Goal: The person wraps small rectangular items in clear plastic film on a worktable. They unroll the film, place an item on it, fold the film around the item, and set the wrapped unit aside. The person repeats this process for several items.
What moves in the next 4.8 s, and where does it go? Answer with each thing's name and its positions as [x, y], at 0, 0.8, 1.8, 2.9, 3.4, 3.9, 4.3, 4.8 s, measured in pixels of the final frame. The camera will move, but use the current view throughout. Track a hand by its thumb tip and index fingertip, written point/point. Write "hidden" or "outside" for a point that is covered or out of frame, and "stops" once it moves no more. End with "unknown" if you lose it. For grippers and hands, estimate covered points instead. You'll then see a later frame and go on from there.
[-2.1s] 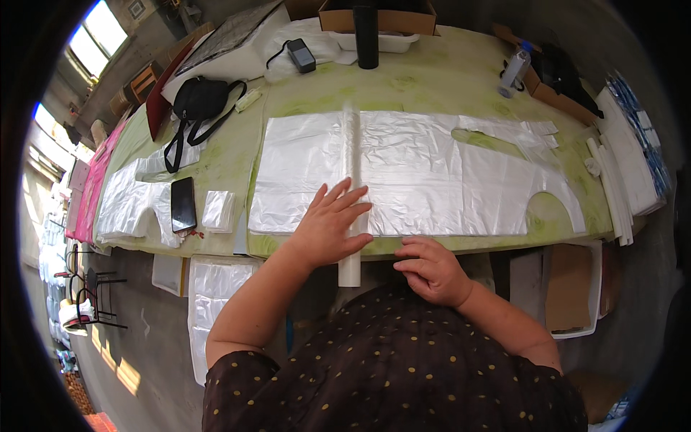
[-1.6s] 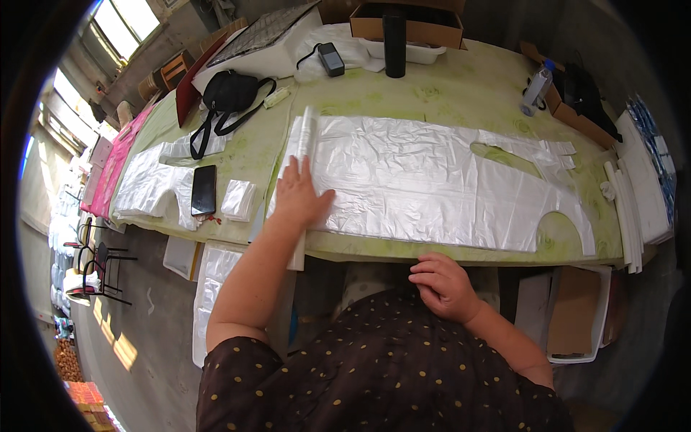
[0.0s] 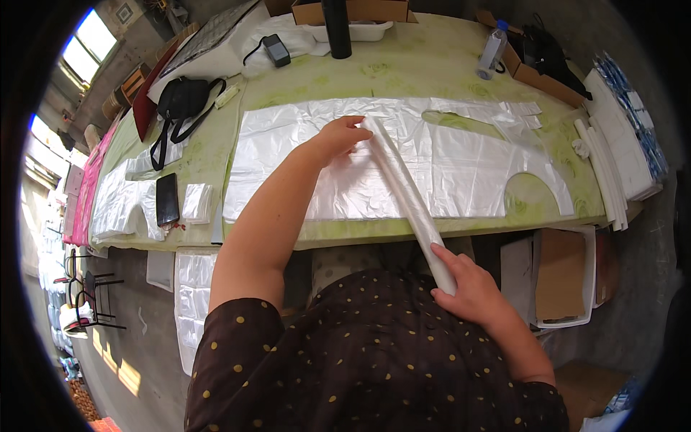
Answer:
white rolling tube: [412, 203] [456, 272] [427, 149] [451, 149] stops
clear plastic sheet: [402, 186] [411, 198] [406, 209] [408, 201] [395, 181] [401, 178] [405, 203] [405, 197]
left hand: [369, 134]/[363, 123] [374, 139]/[367, 134] [395, 242]/[423, 216] [392, 235]/[390, 183] [399, 229]/[393, 179] [411, 236]/[413, 182] [397, 245]/[396, 200] [415, 243]/[412, 189]
right hand: [437, 295]/[436, 245] [492, 367]/[493, 343] [478, 185]/[483, 162] [415, 237]/[411, 221] [405, 190]/[413, 182] [422, 204]/[421, 194] [423, 221]/[425, 211] [423, 215]/[424, 205]

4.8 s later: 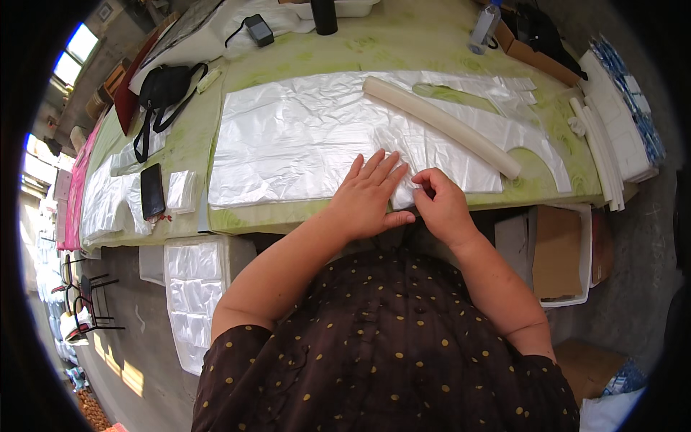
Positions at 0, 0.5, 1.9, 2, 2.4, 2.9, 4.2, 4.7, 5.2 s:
clear plastic sheet: [397, 173] [403, 187] [405, 169] [410, 168] [410, 168] [397, 229] [182, 180] [188, 182] hidden
left hand: [410, 220]/[405, 165] [389, 218]/[409, 178] [396, 185]/[393, 163] [409, 192]/[409, 160] [412, 217]/[423, 182] [394, 217]/[402, 214] [169, 182]/[173, 173] [188, 173]/[176, 167] [193, 190]/[188, 196]
right hand: [417, 191]/[418, 181] [421, 218]/[420, 210] [423, 180]/[429, 182] [424, 179]/[429, 178] [422, 178]/[419, 153] [420, 221]/[411, 193] [406, 228]/[406, 219] [404, 233]/[402, 227] [401, 235]/[399, 229]

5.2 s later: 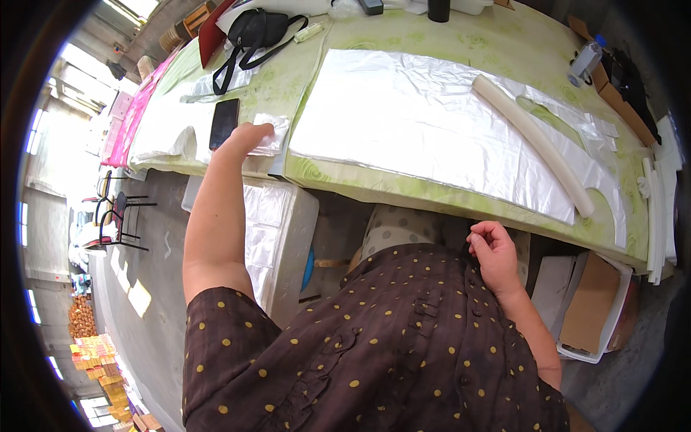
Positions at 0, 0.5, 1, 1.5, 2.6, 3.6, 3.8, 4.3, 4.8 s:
white rolling tube: [537, 139] [537, 139] [537, 139] [537, 139] [537, 139] [537, 139] [537, 139] [510, 157] [504, 164]
stack of folded plastic packets: [269, 135] [277, 131] [222, 173] [206, 289] [227, 285] hidden hidden hidden hidden
left hand: [270, 133]/[262, 138] [282, 129]/[260, 118] [225, 171]/[225, 156] [200, 289]/[203, 275] [216, 290]/[209, 279] [200, 272]/[191, 271] [238, 234]/[228, 218] [510, 174]/[511, 137] [507, 166]/[518, 140]
right hand: [472, 236]/[471, 230] [471, 241]/[471, 235] [476, 239]/[475, 232] [470, 235]/[467, 228] [475, 238]/[471, 231] [484, 240]/[483, 231] [543, 215]/[549, 201] [522, 235]/[539, 199] [531, 229]/[544, 207]

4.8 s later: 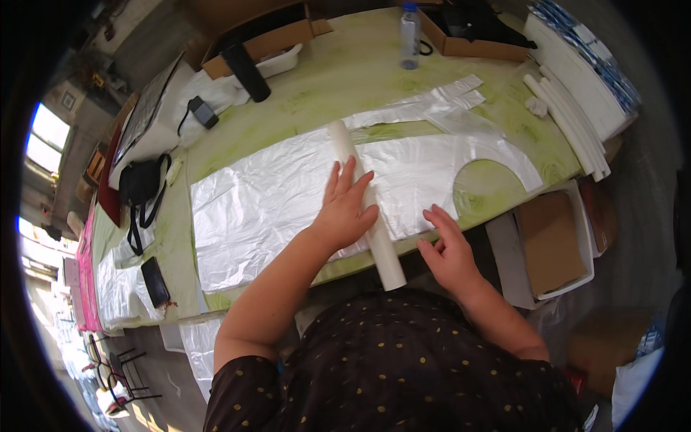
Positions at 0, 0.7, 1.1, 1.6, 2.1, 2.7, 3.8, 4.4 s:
white rolling tube: [366, 205] [364, 207] [364, 207] [364, 207] [364, 207] [348, 211] [317, 222] [319, 219]
clear plastic sheet: [362, 189] [393, 182] [407, 173] [380, 178] [346, 197] [336, 201] [315, 201] [321, 190]
left hand: [368, 207]/[369, 174] [411, 195]/[406, 193] [424, 185]/[415, 174] [313, 140]/[308, 126] [316, 205]/[312, 183] [350, 204]/[353, 177] [327, 229]/[330, 206] [327, 226]/[330, 204]
right hand: [418, 248]/[422, 220] [444, 247]/[444, 233] [447, 165]/[446, 132] [462, 156]/[478, 127] [467, 153]/[470, 135] [365, 255]/[355, 244] [539, 131]/[557, 118] [336, 180]/[329, 148]

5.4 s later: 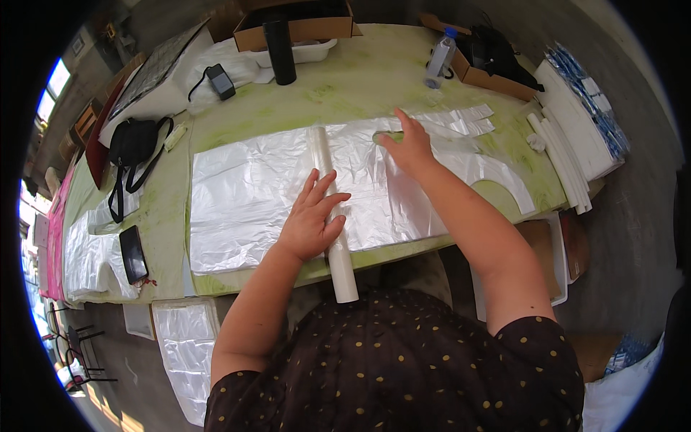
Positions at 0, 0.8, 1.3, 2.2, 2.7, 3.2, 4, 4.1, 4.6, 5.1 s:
white rolling tube: [331, 213] [330, 213] [324, 216] [210, 234] [184, 229] [309, 215] [366, 229] [366, 227] [402, 257] [462, 288]
clear plastic sheet: [329, 189] [316, 186] [286, 197] [207, 213] [180, 207] [295, 189] [354, 215] [355, 213] [358, 209] [355, 206]
left hand: [340, 219]/[346, 198] [332, 222]/[329, 199] [329, 237]/[332, 223] [230, 239]/[203, 211] [193, 220]/[170, 201] [308, 198]/[278, 176] [305, 155]/[302, 154] [306, 157]/[304, 162] [308, 162]/[304, 164] [327, 155]/[311, 130]
right hand: [382, 138]/[395, 113] [355, 163]/[354, 129] [352, 264]/[345, 255] [378, 284]/[373, 280] [382, 281]/[378, 277] [344, 300]/[338, 236] [410, 306]/[400, 261] [410, 305]/[400, 259] [460, 332]/[453, 292] [488, 347]/[483, 322]

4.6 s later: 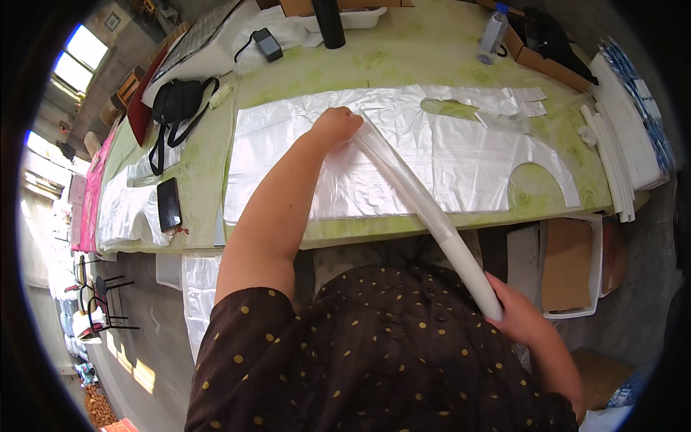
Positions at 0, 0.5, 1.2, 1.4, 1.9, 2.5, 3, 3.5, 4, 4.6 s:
white rolling tube: [441, 229] [496, 276] [423, 146] [434, 124] [448, 132] stops
clear plastic sheet: [403, 176] [400, 171] [399, 196] [396, 193] [398, 202] [400, 196] [397, 164] [402, 177] [396, 191] [395, 185]
left hand: [355, 122]/[352, 125] [375, 117]/[360, 90] [384, 236]/[415, 215] [386, 236]/[414, 214] [397, 237]/[407, 217] [385, 216]/[387, 184] [402, 215]/[401, 166] [408, 219]/[397, 170] [399, 232]/[395, 185] [377, 197]/[380, 179]
right hand: [484, 321]/[486, 277] [509, 344]/[510, 316] [484, 180]/[487, 157] [479, 170]/[482, 141] [411, 229]/[396, 217] [413, 209]/[412, 198] [401, 166]/[403, 159] [409, 198]/[413, 178] [410, 219]/[411, 203] [416, 201]/[407, 180]

